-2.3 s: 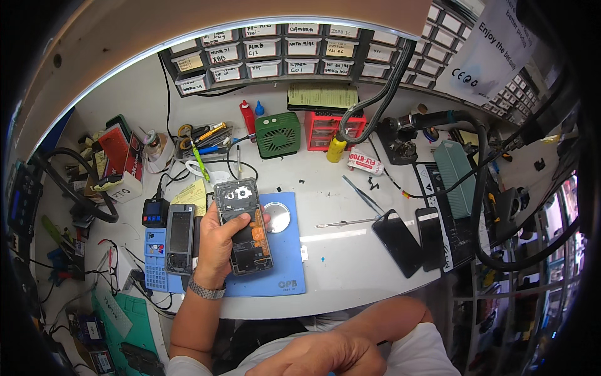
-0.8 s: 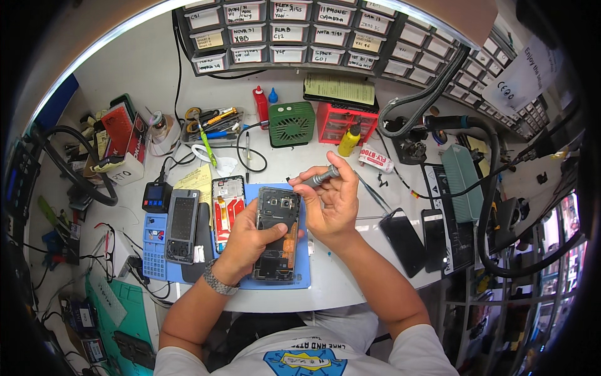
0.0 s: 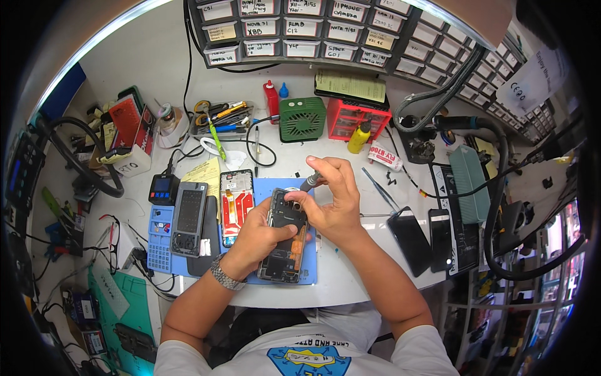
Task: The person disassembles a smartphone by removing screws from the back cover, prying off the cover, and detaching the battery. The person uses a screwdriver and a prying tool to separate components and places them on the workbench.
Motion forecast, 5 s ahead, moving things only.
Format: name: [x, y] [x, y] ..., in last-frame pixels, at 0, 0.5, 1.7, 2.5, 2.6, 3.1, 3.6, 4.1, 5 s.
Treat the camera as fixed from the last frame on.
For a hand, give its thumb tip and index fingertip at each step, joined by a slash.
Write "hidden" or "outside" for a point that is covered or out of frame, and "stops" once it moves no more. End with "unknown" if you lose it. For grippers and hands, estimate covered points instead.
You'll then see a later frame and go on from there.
opened Honor smartphone: [285, 236] [282, 236] [285, 241] [285, 242] [285, 242] [283, 238] [270, 217] [276, 225] [283, 232]
silver precision screwdriver: [309, 184] [306, 184] [311, 182] [311, 182] [301, 189] [311, 184] [333, 173] [303, 181] [324, 180]
black motherboard cover with flap: [287, 207] [285, 206] [290, 212] [290, 213] [288, 216] [289, 209] [267, 186] [277, 194] [287, 201]
left hand: [297, 229]/[298, 205] [295, 229]/[296, 203] [298, 236]/[301, 212] [298, 237]/[301, 212] [298, 237]/[300, 213] [297, 230]/[298, 208] [280, 202]/[275, 185] [278, 216]/[282, 191] [287, 223]/[295, 198]
right hand: [298, 191]/[311, 158] [295, 198]/[305, 161] [301, 194]/[322, 154] [299, 194]/[320, 157] [299, 194]/[315, 162] [295, 197]/[322, 160] [309, 187]/[320, 161] [292, 201]/[294, 199] [309, 188]/[336, 153]

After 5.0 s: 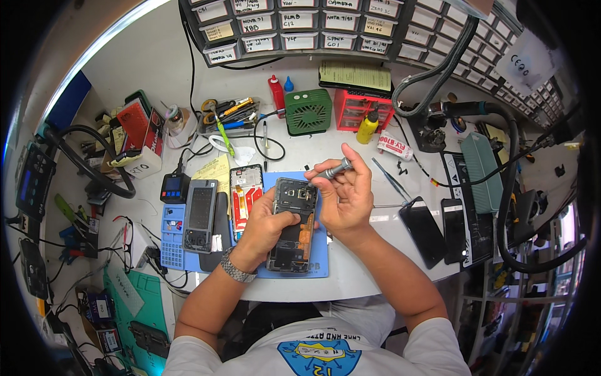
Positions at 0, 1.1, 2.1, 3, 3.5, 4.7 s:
opened Honor smartphone: [293, 226] [293, 229] [293, 230] [288, 225] [284, 222] [278, 210]
silver precision screwdriver: [332, 172] [310, 185] [309, 184] [335, 164] hidden hidden
dark metal tweezers: [392, 180] [392, 180] [392, 180] [392, 180] [392, 180] [344, 170]
black motherboard cover with flap: [296, 195] [295, 199] [293, 200] [292, 195] [287, 191] [273, 177]
left hand: [296, 216]/[303, 191] [297, 219]/[301, 195] [297, 219]/[303, 197] [292, 219]/[300, 195] [288, 213]/[295, 191] [273, 185]/[268, 164]
right hand: [316, 181]/[342, 144] [302, 191]/[313, 162] [305, 192]/[310, 161] [323, 165]/[334, 135] [345, 162]/[344, 144] [320, 176]/[333, 164]

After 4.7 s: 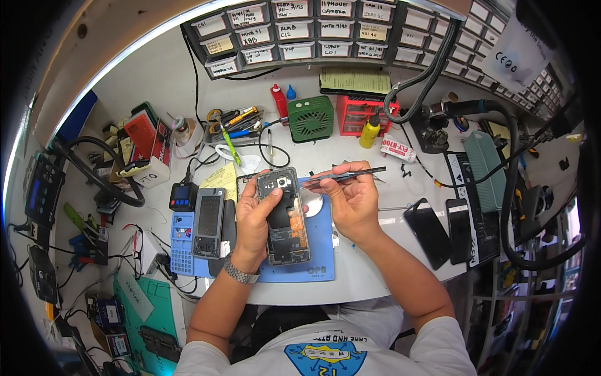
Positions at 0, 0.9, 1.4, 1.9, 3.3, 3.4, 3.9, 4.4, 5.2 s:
opened Honor smartphone: [284, 216] [284, 218] [284, 218] [285, 220] [287, 221] [286, 221] [287, 223] [289, 220] [298, 234]
dark metal tweezers: [345, 175] [336, 197] [344, 179] [342, 193] [338, 180] [336, 179] [330, 183] [348, 174] [333, 184]
black motherboard cover with flap: [278, 184] [278, 187] [277, 186] [281, 190] [282, 190] [282, 190] [283, 191] [283, 190] [297, 204]
left hand: [278, 192]/[273, 172] [287, 197]/[267, 167] [284, 196]/[268, 168] [292, 200]/[268, 166] [296, 202]/[278, 172] [297, 203]/[279, 172] [297, 204]/[281, 173] [302, 202]/[276, 172] [310, 220]/[287, 182]
right hand: [323, 181]/[335, 169] [309, 198]/[320, 189] [321, 181]/[333, 173] [316, 190]/[328, 185] [326, 177]/[330, 173] [325, 177]/[327, 174] [322, 179]/[321, 175] [338, 169]/[332, 167] [311, 192]/[314, 197]

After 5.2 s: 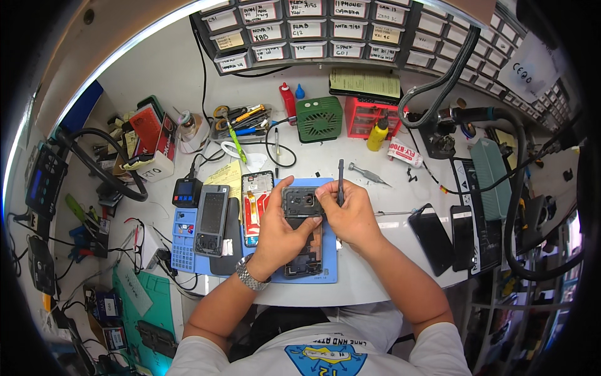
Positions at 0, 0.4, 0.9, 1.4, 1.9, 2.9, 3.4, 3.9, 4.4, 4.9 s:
opened Honor smartphone: [302, 232] [301, 230] [307, 223] [299, 221] [271, 202] [300, 213] [301, 214] [304, 216] [299, 212] [298, 210]
dark metal tweezers: [341, 183] [340, 177] [345, 166] [345, 173] [366, 163] [320, 190] [320, 190] [317, 191] [322, 188] [327, 184]
black motherboard cover with flap: [302, 202] [300, 198] [303, 189] [300, 192] [326, 181] hidden hidden hidden hidden hidden
left hand: [315, 218]/[294, 179] [318, 214]/[296, 179] [314, 207]/[305, 176] [315, 212]/[295, 171] [226, 168]/[275, 166] [280, 186]/[305, 177] [279, 188]/[304, 178] [285, 190]/[308, 178] [274, 187]/[302, 178] [270, 183]/[305, 174]
right hand: [317, 190]/[319, 195] [315, 184]/[316, 189] [314, 176]/[317, 181] [317, 179]/[318, 183] [341, 169]/[342, 172] [311, 200]/[313, 191] [314, 195]/[313, 192] [319, 198]/[311, 193] [316, 193]/[316, 187] [320, 193]/[322, 187]

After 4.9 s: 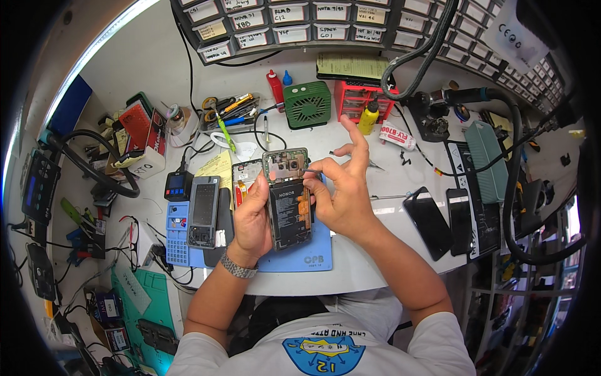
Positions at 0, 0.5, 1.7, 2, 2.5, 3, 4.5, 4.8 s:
opened Honor smartphone: [288, 199] [294, 202] [297, 208] [288, 198] [290, 200] [290, 201] [280, 190] [277, 189]
dark metal tweezers: [317, 172] [312, 175] [304, 184] [315, 174] [311, 179] [308, 178] [315, 204] [313, 205]
left hand: [258, 173]/[294, 163] [269, 179]/[297, 166] [275, 182]/[308, 176] [255, 173]/[295, 165] [260, 176]/[296, 169] [262, 176]/[299, 170] [258, 195]/[271, 153] [257, 201]/[266, 155]
right hand: [310, 181]/[312, 175] [314, 184]/[308, 178] [308, 190]/[298, 185] [306, 184]/[305, 179] [308, 181]/[306, 176] [315, 181]/[306, 176] [299, 189]/[301, 181] [294, 191]/[295, 181]

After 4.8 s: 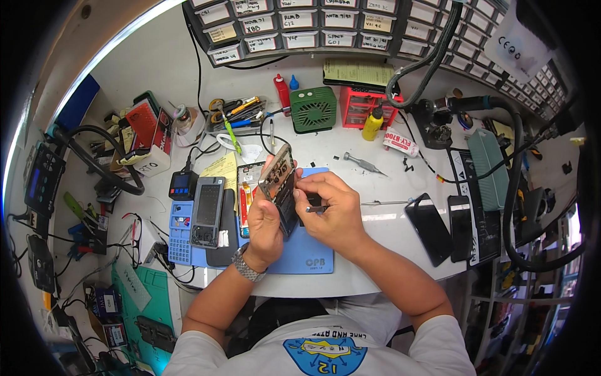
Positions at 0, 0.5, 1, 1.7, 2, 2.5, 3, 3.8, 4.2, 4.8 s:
opened Honor smartphone: [283, 192] [289, 194] [274, 239] [281, 262] [275, 261] [277, 263] [281, 265] [271, 264] stops
dark metal tweezers: [317, 209] [309, 207] [336, 227] [342, 257] [319, 291] [321, 292] [312, 294] [333, 286] [303, 301] [333, 300]
left hand: [263, 203]/[273, 157] [268, 201]/[284, 157] [223, 212]/[287, 207] [232, 239]/[293, 236] [227, 253]/[274, 227] [233, 264]/[274, 231] [239, 271]/[279, 233] [220, 249]/[276, 225] [222, 264]/[278, 239] [224, 246]/[279, 226]
right hand: [299, 194]/[300, 185] [297, 206]/[309, 199] [306, 232]/[308, 233] [310, 262]/[312, 269] [304, 284]/[308, 277] [307, 278]/[311, 273] [307, 279]/[312, 276] [309, 282]/[310, 276] [312, 277]/[315, 274] [316, 287]/[316, 282]

